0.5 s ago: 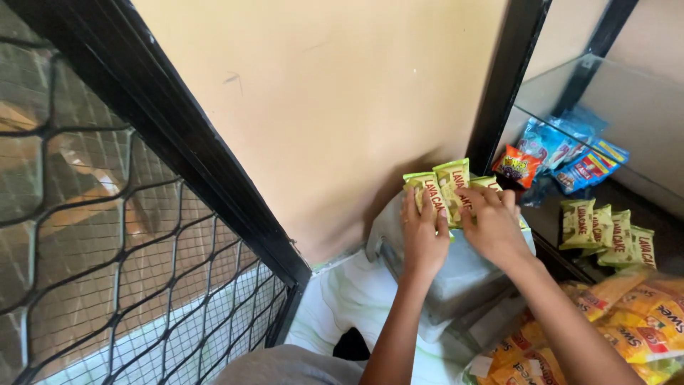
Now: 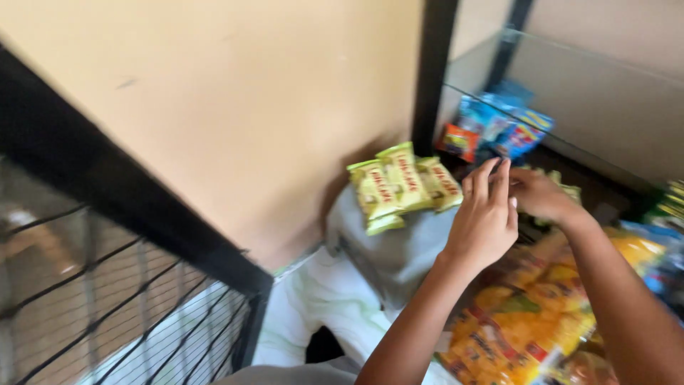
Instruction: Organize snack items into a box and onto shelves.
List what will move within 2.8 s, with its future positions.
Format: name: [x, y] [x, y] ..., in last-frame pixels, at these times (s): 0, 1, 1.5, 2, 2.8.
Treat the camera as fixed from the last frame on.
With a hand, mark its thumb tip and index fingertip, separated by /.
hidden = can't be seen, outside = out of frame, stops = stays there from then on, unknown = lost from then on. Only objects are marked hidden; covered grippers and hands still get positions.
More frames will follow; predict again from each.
green Lava Cake snack packet: [516, 193] [516, 181] [493, 161] [439, 179] [425, 185]
left hand: [514, 205]/[504, 164] [516, 200]/[489, 197] [479, 206]/[457, 167] [434, 217]/[420, 182] [526, 238]/[525, 214]
right hand: [505, 196]/[497, 177] [530, 191]/[527, 186] [543, 180]/[522, 165] [472, 200]/[458, 179] [529, 220]/[533, 215]

